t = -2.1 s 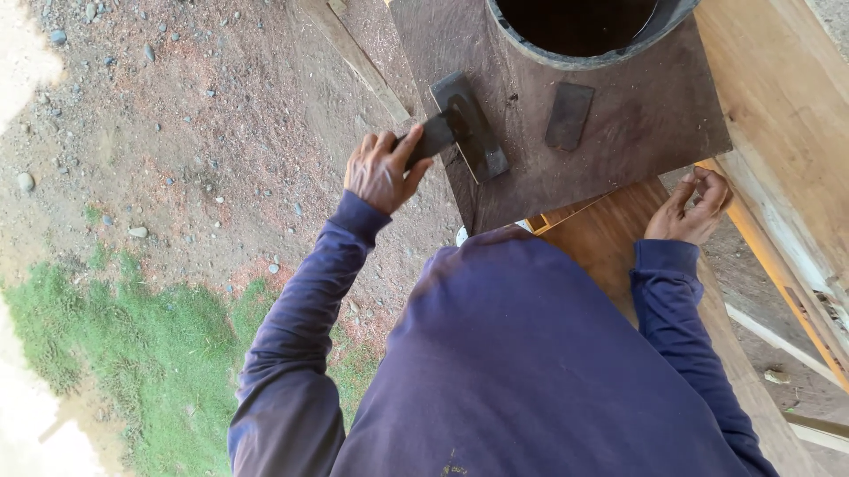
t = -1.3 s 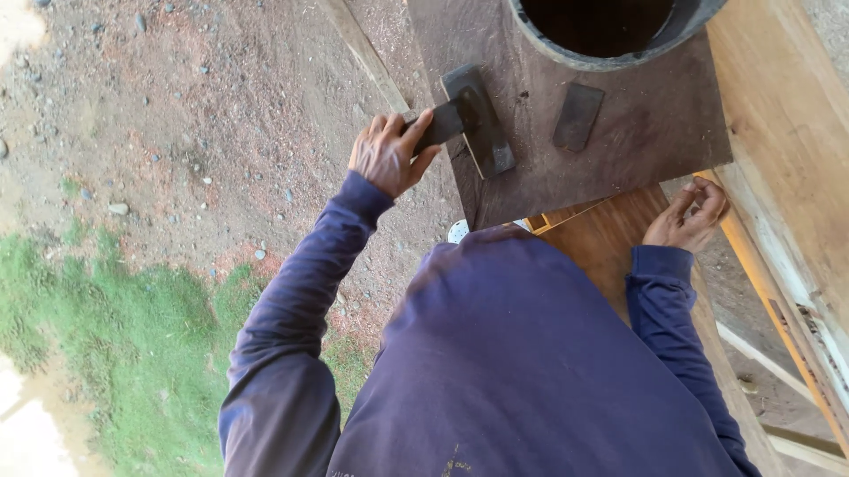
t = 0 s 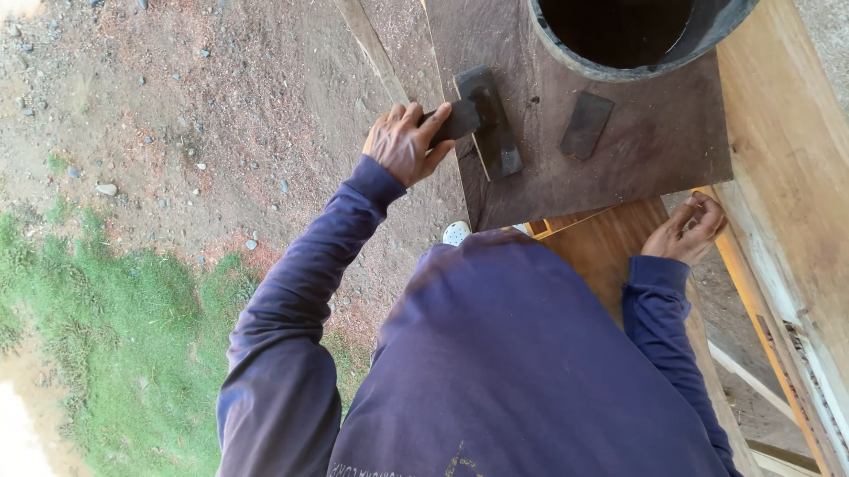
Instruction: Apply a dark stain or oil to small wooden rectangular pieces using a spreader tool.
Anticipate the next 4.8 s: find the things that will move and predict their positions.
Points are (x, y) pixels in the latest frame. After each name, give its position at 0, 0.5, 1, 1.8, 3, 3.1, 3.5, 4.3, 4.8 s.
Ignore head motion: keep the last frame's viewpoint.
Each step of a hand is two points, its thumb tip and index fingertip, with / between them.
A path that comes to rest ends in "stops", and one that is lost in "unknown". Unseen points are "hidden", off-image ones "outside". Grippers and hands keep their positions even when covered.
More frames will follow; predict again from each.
flat dark metal blade: (450, 122) (456, 139) (449, 134) (452, 137) (444, 116) stops

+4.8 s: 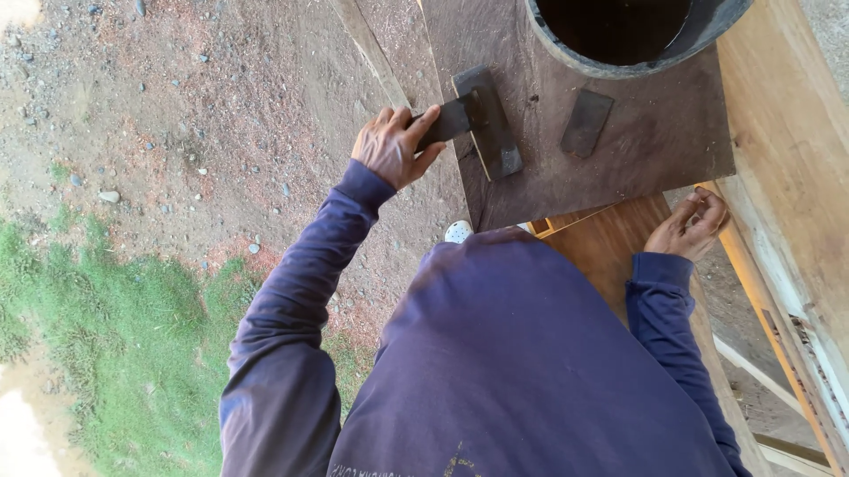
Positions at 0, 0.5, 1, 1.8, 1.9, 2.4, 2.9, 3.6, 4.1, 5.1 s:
flat dark metal blade: (443, 122) (450, 136) (452, 145) (454, 145) (449, 133) (449, 121) (450, 133) (451, 135) (426, 152) (452, 136)
left hand: (441, 148)/(434, 108) (448, 160)/(442, 118) (449, 164)/(443, 125) (451, 166)/(445, 125) (448, 155)/(440, 115) (449, 147)/(440, 106) (450, 159)/(442, 118) (437, 157)/(439, 138) (406, 132)/(435, 156) (449, 165)/(438, 124)

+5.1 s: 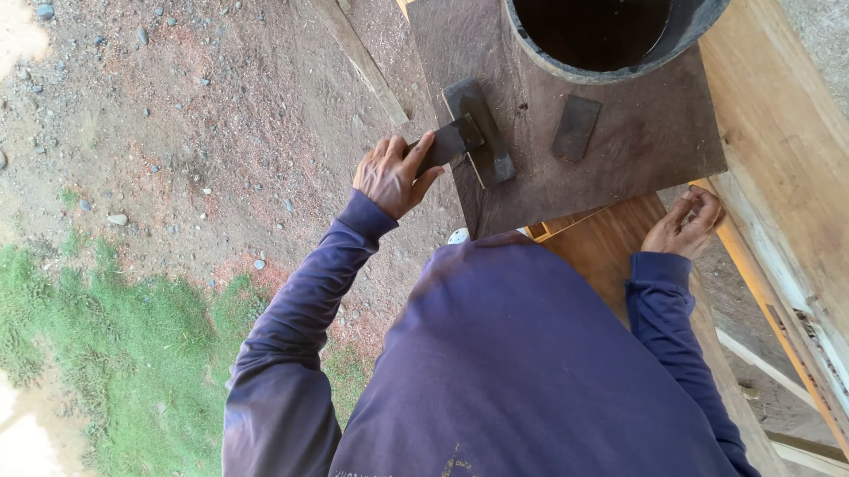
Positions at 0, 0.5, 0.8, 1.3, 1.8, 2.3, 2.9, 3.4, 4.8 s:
flat dark metal blade: (442, 144) (436, 131) (440, 128) (439, 149) (480, 38) (527, 17) outside outside (493, 37)
left hand: (441, 172)/(428, 133) (436, 158)/(425, 120) (438, 157)/(427, 118) (436, 175)/(426, 135) (479, 74)/(462, 19) unknown

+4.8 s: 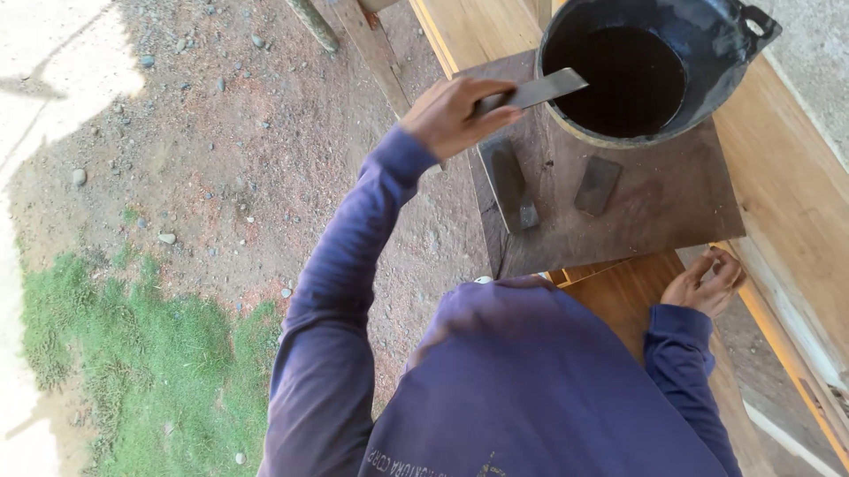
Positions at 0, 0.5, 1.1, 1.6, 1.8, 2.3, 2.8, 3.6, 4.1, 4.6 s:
flat dark metal blade: (528, 94) (468, 179) (470, 196) (470, 174) (476, 201) (470, 180) (477, 179) (471, 182) (475, 196) (467, 181)
left hand: (518, 119)/(511, 88) (468, 203)/(455, 160) (469, 215)/(459, 177) (470, 198)/(459, 161) (473, 217)/(465, 182) (470, 199)/(461, 163) (475, 199)/(468, 163) (470, 203)/(460, 167) (470, 214)/(463, 175) (464, 200)/(455, 164)

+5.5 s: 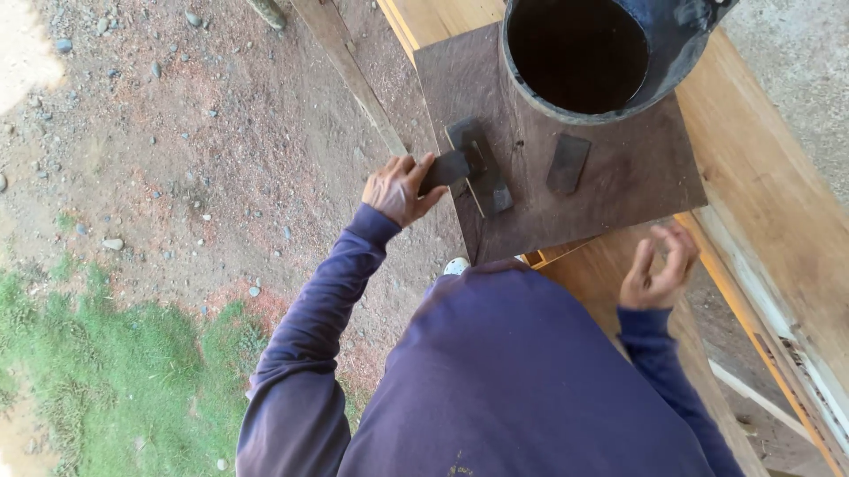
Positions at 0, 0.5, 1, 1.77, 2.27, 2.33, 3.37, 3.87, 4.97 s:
left hand: (444, 191)/(429, 153) (439, 178)/(427, 140) (447, 189)/(439, 150) (438, 187)/(425, 150) (441, 194)/(430, 154) (437, 194)/(427, 155) (450, 192)/(437, 155) (424, 187)/(413, 158) (579, 11)/(576, 17)
right hand: (650, 238)/(652, 236) outside (397, 343)/(374, 346) (430, 431)/(407, 407) outside outside (683, 252)/(667, 257) (676, 252)/(675, 262) (679, 245)/(676, 254)

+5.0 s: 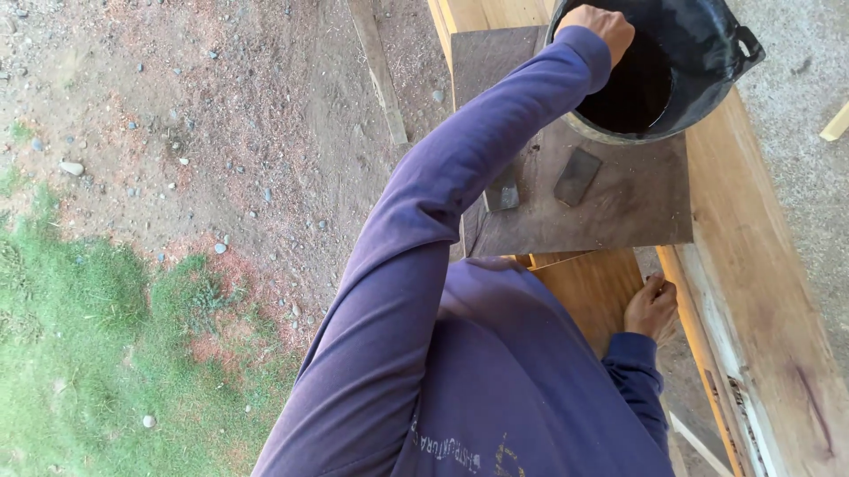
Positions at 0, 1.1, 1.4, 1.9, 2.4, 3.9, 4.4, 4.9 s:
left hand: (613, 38)/(608, 44) (612, 29)/(603, 33) (601, 33)/(595, 36) (593, 39)/(588, 40) (593, 41)/(588, 40) unknown

